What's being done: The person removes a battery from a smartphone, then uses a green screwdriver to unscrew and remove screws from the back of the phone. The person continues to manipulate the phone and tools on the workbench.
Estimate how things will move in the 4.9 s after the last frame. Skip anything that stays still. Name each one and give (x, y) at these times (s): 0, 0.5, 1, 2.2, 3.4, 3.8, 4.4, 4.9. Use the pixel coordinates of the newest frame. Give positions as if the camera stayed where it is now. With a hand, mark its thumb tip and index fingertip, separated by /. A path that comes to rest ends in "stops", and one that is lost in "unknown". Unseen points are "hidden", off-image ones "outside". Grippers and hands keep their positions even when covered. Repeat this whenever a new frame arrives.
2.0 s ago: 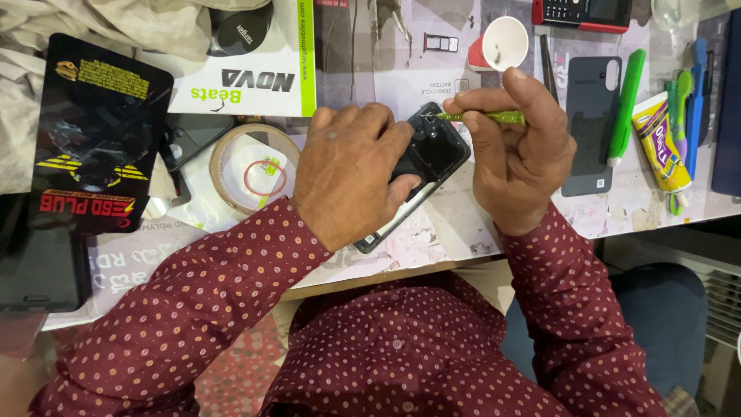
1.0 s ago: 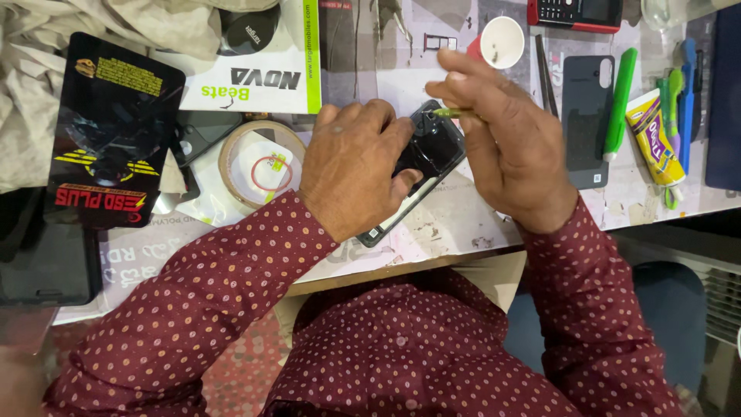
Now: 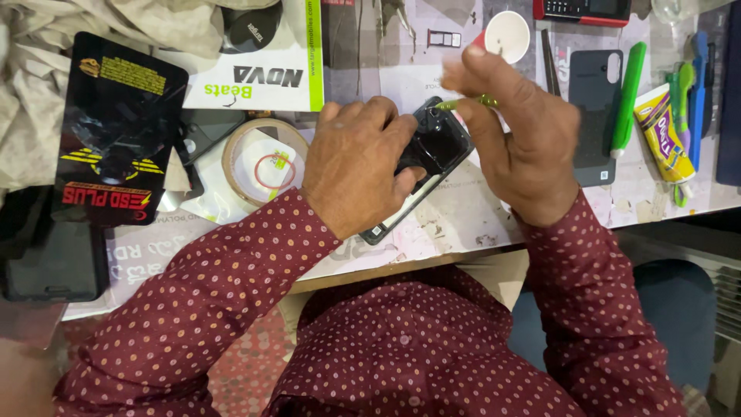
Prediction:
green screwdriver: (463, 103) (465, 105) (464, 104) (537, 108) (558, 168) (546, 155) (540, 167) (537, 168)
left hand: (415, 176)/(409, 130) (415, 177)/(410, 131) (415, 177)/(408, 132) (419, 178)/(411, 127) (435, 183)/(438, 163) (437, 182)/(445, 172) (437, 181)/(430, 170) (438, 178)/(429, 171)
right hand: (466, 103)/(475, 54) (465, 98)/(478, 54) (461, 99)/(472, 48) (533, 99)/(580, 56) (572, 168)/(634, 122) (568, 151)/(620, 103) (555, 163)/(626, 116) (543, 165)/(610, 114)

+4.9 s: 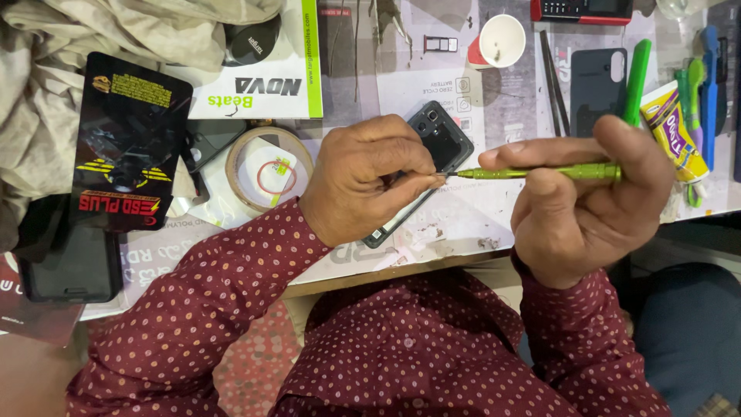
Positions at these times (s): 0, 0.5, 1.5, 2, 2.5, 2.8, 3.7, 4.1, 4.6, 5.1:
green screwdriver: (537, 173) (528, 147) (495, 97) (492, 97) (493, 97) (493, 97) (492, 97) (491, 98) (474, 101) (469, 103)
left hand: (440, 182)/(431, 175) (426, 169)/(420, 135) (416, 178)/(410, 136) (415, 177)/(409, 135) (415, 177)/(409, 134) (414, 176)/(409, 135) (414, 176)/(409, 133) (414, 176)/(409, 133) (413, 177)/(408, 137) (411, 178)/(406, 138)
right hand: (545, 169)/(611, 118) (533, 136)/(599, 91) (490, 94)/(530, 45) (492, 92)/(529, 47) (493, 94)/(531, 49) (493, 94)/(531, 47) (491, 94)/(531, 48) (489, 96)/(528, 50) (469, 99)/(501, 51) (468, 95)/(488, 50)

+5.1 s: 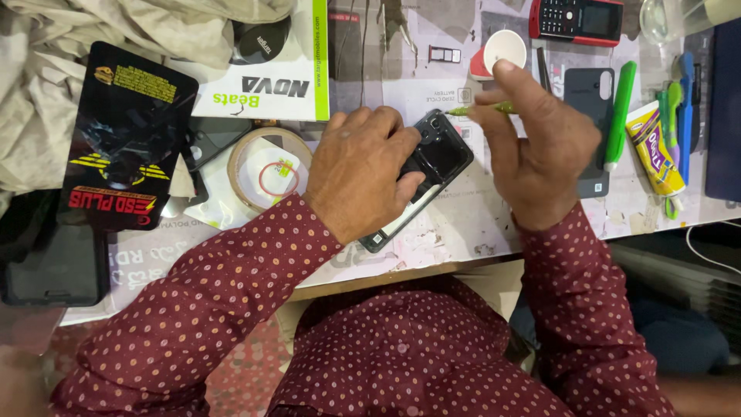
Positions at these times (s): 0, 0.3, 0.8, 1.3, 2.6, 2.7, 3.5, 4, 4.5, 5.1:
green screwdriver: (479, 109) (479, 107) (477, 112) (482, 98) (483, 101) (490, 97) (500, 101) (629, 207) (603, 197) (531, 166)
left hand: (416, 182)/(412, 142) (419, 181)/(412, 142) (418, 182)/(414, 142) (419, 173)/(414, 134) (417, 174)/(415, 135) (418, 175)/(415, 136) (419, 180)/(418, 140) (426, 174)/(435, 131) (439, 173)/(441, 156) (447, 208)/(452, 187)
right hand: (477, 102)/(502, 60) (479, 103)/(500, 65) (480, 103)/(494, 67) (483, 83)/(500, 41) (483, 91)/(506, 52) (484, 89)/(502, 45) (485, 92)/(508, 57) (617, 198)/(679, 178) (590, 188)/(643, 165) (559, 155)/(582, 112)

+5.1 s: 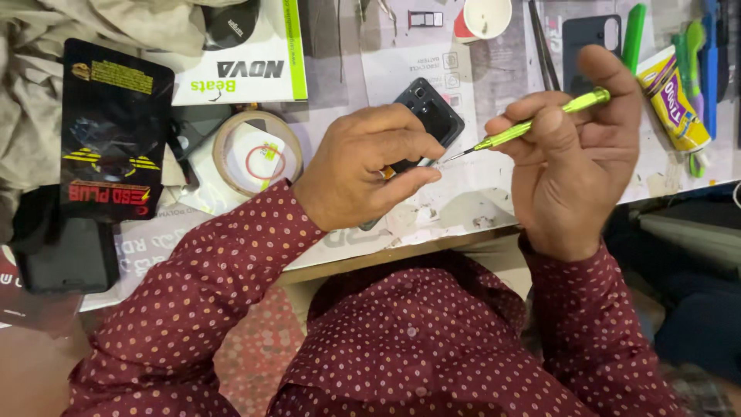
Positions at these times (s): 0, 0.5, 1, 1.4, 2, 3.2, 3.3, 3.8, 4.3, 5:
green screwdriver: (527, 127) (539, 139) (536, 160) (526, 161) (559, 141) (530, 165) (524, 167) (516, 163) (489, 157) (474, 161)
left hand: (434, 177)/(437, 154) (442, 167)/(432, 159) (440, 163)/(428, 156) (438, 160)/(424, 154) (422, 163)/(417, 106) (417, 172)/(413, 109) (418, 172)/(413, 109) (416, 172)/(412, 108) (412, 173)/(408, 113) (407, 174)/(402, 119)
right hand: (555, 111)/(585, 62) (554, 123)/(615, 69) (537, 158)/(620, 108) (523, 158)/(601, 109) (564, 136)/(636, 105) (536, 169)/(593, 134) (531, 174)/(587, 136) (522, 169)/(565, 130) (486, 171)/(513, 123) (489, 167)/(494, 137)

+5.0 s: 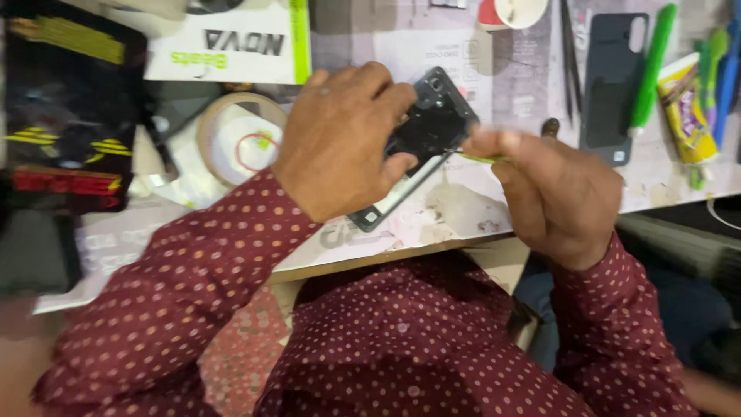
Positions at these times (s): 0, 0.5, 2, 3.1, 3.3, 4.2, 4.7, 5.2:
green screwdriver: (484, 158) (490, 149) (574, 146) (687, 201) (686, 200) (683, 192) (559, 204) (670, 156)
black oval camera lens cover: (550, 129) (550, 129) (550, 129) (549, 134) (549, 135) (559, 161) stops
left hand: (407, 165)/(406, 104) (407, 159)/(410, 93) (416, 152)/(428, 86) (544, 144)/(548, 120) (541, 149)/(546, 125) (544, 126)/(546, 115) (466, 57)/(471, 2) unknown
right hand: (499, 164)/(511, 133) (487, 151)/(510, 118) (541, 143)/(589, 115) (668, 203)/(695, 182) (665, 204)/(697, 182) (664, 194)/(677, 181) (564, 211)/(568, 186) (613, 141)/(605, 128)

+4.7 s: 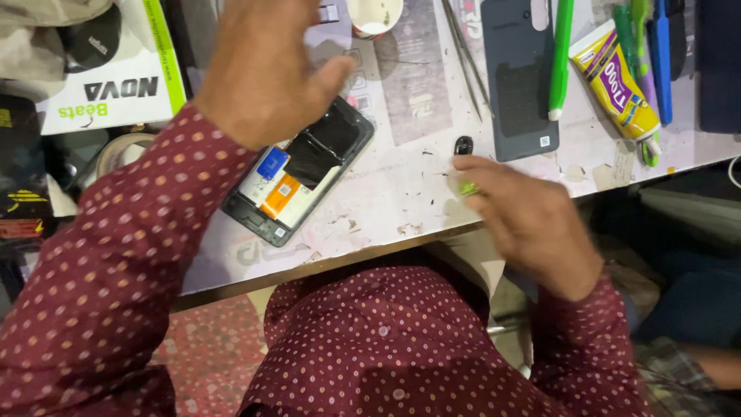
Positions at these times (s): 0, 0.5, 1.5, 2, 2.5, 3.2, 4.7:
green screwdriver: (469, 189) (539, 124) (472, 63) (490, 73) (490, 100) (486, 101) (442, 116)
right hand: (477, 195)/(473, 170) (482, 118)/(479, 106) (448, 66)/(501, 5) (468, 73)/outside (464, 98)/(591, 23) (459, 103)/(564, 43) (422, 118)/(503, 80)

